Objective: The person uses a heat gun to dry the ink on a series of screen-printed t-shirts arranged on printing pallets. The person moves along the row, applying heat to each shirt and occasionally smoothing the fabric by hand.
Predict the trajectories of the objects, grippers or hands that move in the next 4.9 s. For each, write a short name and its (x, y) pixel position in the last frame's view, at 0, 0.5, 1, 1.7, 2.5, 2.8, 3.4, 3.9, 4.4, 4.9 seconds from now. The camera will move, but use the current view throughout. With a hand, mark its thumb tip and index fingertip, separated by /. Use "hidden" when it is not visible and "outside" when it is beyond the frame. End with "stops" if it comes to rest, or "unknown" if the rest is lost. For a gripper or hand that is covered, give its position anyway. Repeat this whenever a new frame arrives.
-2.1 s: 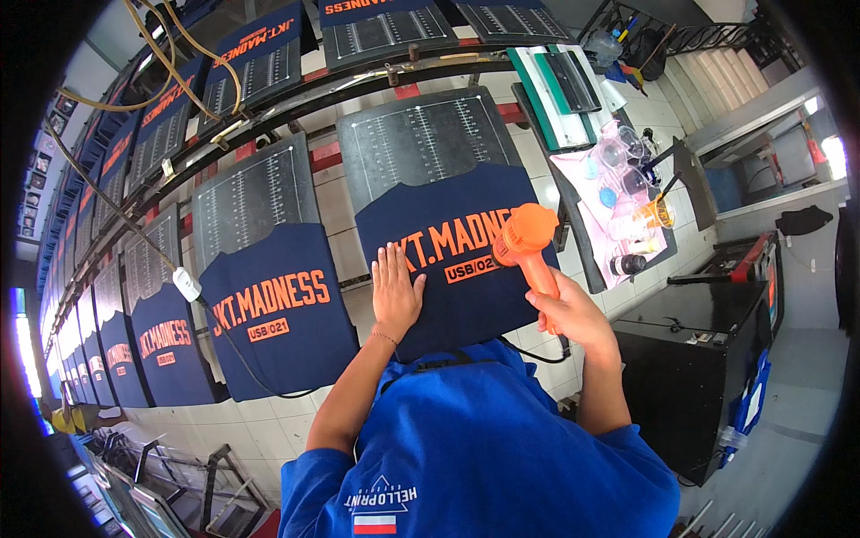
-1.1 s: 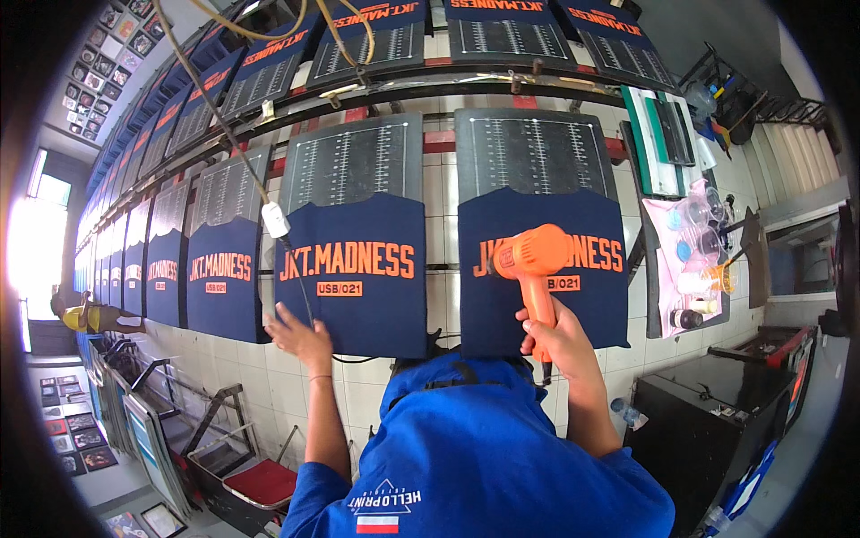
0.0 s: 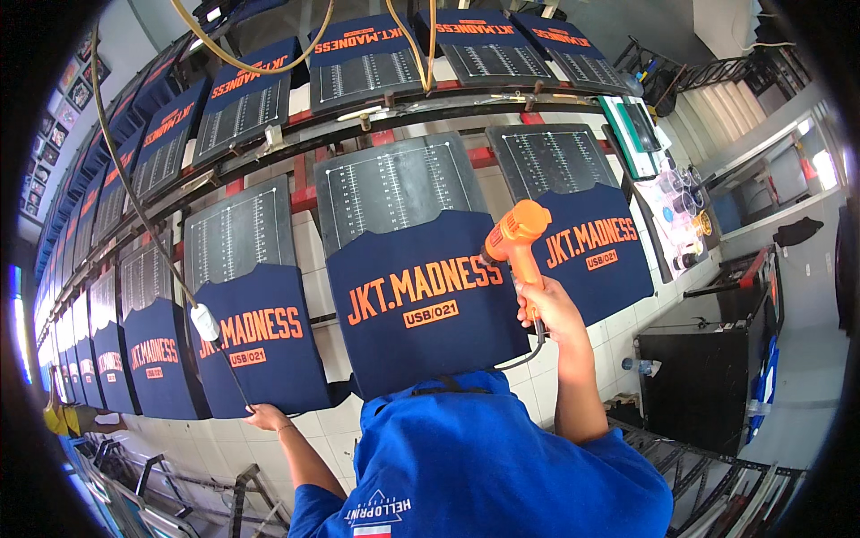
orange heat gun: (519, 235) (524, 246) (531, 260) (510, 255) (485, 235) (484, 241) (492, 268) (470, 261) (465, 238) (447, 245)
left hand: (246, 406)/(242, 415) (248, 403)/(249, 412) (248, 403)/(247, 416) (248, 404)/(251, 415) (247, 405)/(258, 412) stops
right hand: (519, 285)/(517, 287) (521, 300)/(519, 301) (530, 314)/(530, 316) (518, 310)/(520, 312) (496, 289)/(494, 290) (488, 298)/(491, 300) (498, 323)/(501, 324) (478, 321)/(481, 322) (465, 295)/(469, 298) (454, 304)/(459, 304)

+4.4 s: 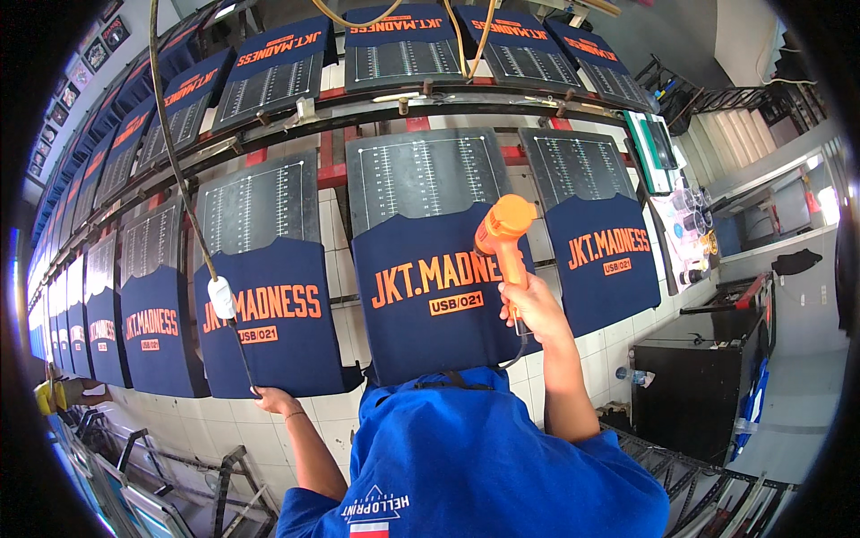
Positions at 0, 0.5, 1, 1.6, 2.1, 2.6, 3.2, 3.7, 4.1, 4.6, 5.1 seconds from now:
orange heat gun: (505, 230) (487, 235) (495, 255) (469, 264) (466, 257) (455, 243) (432, 244) (440, 270) (419, 274) (402, 248) (387, 258)
power cord with white plug: (222, 299) (222, 299) (223, 296) (224, 296) (226, 295) (225, 292) (221, 290) (211, 306) (203, 272) (221, 278) (214, 272)
left hand: (252, 386)/(260, 391) (252, 387)/(260, 390) (253, 385)/(261, 388) (253, 386)/(261, 392) (253, 386)/(260, 390) (253, 385)/(261, 389) (250, 386)/(260, 394) (243, 396)/(245, 401) (225, 381)/(220, 393) stops
right hand: (501, 285)/(503, 289) (489, 294)/(492, 295) (500, 318)/(502, 317) (485, 323)/(484, 322) (481, 318)/(483, 317) (467, 306)/(470, 304) (453, 304)/(454, 303) (462, 331)/(464, 327) (441, 335)/(445, 333) (422, 303)/(425, 304) (413, 314)/(418, 314)

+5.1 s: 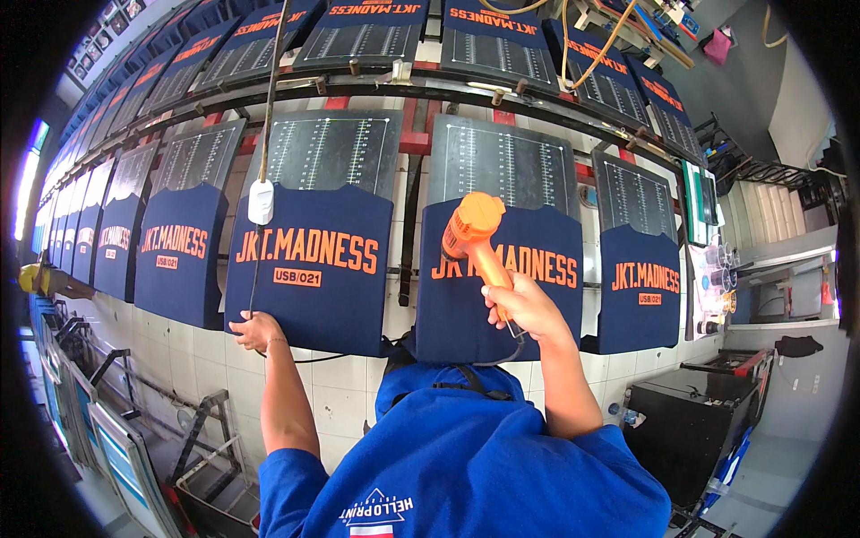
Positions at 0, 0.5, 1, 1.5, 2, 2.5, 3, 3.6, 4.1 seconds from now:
orange heat gun: (473, 230) (483, 252) (454, 253) (465, 221) (461, 260) (529, 270) (523, 280) (553, 279) (567, 281)
right hand: (486, 289)/(487, 292) (490, 317)/(493, 314) (468, 319)/(470, 313) (474, 283)/(477, 283) (478, 325)/(482, 323) (527, 333)/(528, 334) (528, 343)/(529, 340) (548, 337)/(548, 337) (561, 336)/(560, 335)

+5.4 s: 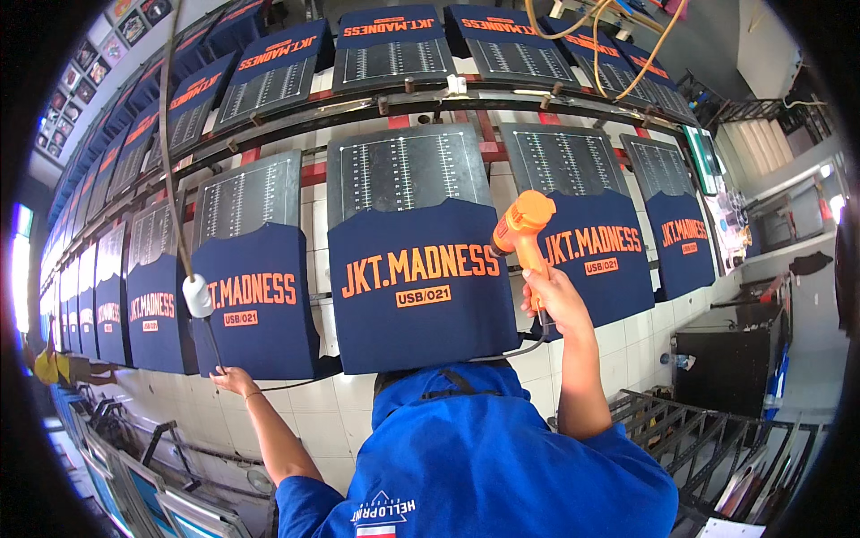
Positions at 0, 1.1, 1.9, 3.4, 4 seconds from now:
orange heat gun: (523, 227) (520, 247) (504, 250) (482, 251) (469, 238)
power cord with white plug: (198, 296) (221, 285) (229, 284) stops
left hand: (219, 366)/(209, 369) (237, 359)/(234, 357) stops
right hand: (526, 271)/(525, 280) (522, 296)/(523, 304) (502, 303)/(504, 307) (486, 306)/(488, 308) (475, 295)/(476, 298)

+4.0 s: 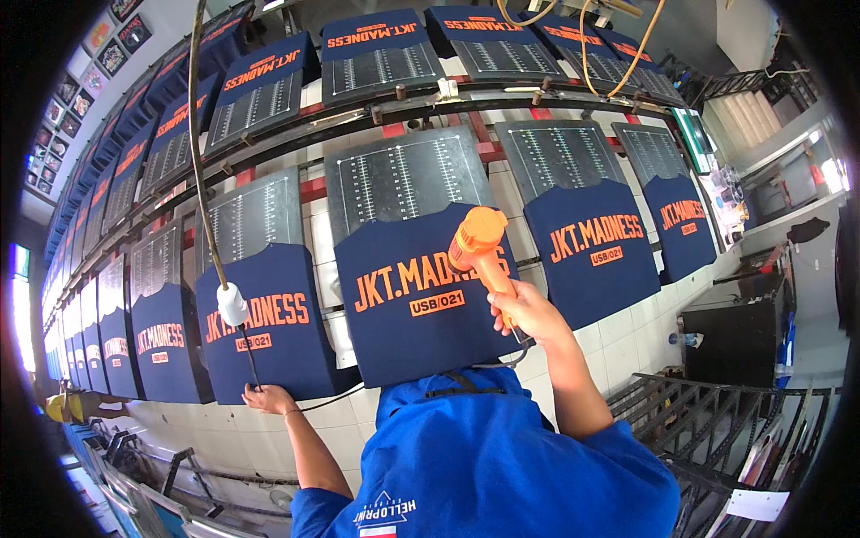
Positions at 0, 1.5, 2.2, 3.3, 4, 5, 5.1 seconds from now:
orange heat gun: (478, 242) (456, 251) (433, 235) (421, 263) (402, 243) (383, 267) (383, 253)
power cord with white plug: (232, 305) (231, 279) (234, 284) (237, 282) (234, 278) (241, 277) (241, 276)
left hand: (256, 387)/(247, 385) (241, 380)/(234, 394) stops
right hand: (490, 298)/(491, 300) (466, 305)/(469, 307) (446, 288)/(450, 291) (444, 316)/(448, 318) (424, 293)/(427, 297) (411, 318)/(418, 320) (403, 307)/(409, 308)

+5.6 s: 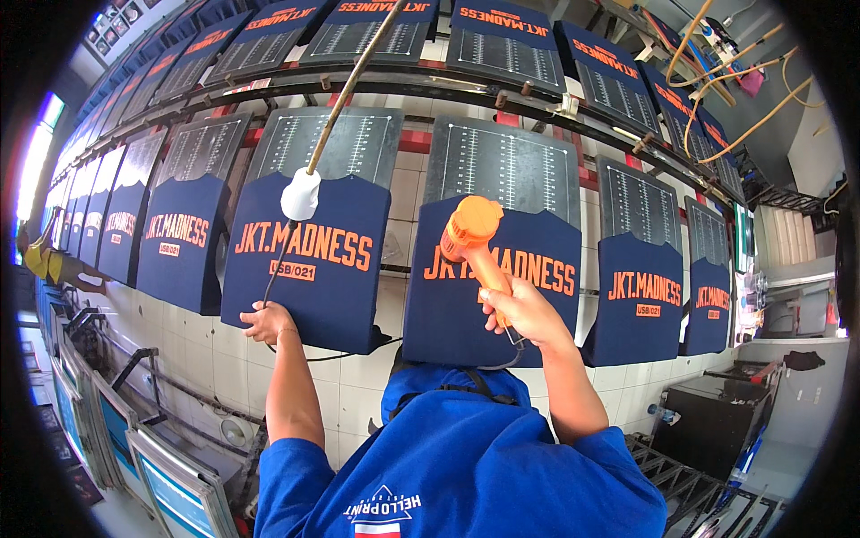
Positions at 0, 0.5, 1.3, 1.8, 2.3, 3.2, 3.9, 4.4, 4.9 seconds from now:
orange heat gun: (472, 234) (465, 250) (446, 252) (461, 222) (448, 252) (513, 276) (520, 279) (542, 281) (557, 285)
power cord with white plug: (301, 195) (303, 194) (307, 196) (305, 196) (302, 194) (289, 192) (288, 191) (284, 192) (277, 194)
right hand: (483, 291)/(483, 294) (480, 311)/(482, 313) (463, 317)/(463, 312) (471, 282)/(472, 285) (467, 315)/(470, 314) (523, 336)/(524, 339) (526, 340)/(526, 341) (544, 340)/(543, 339) (559, 340)/(558, 341)

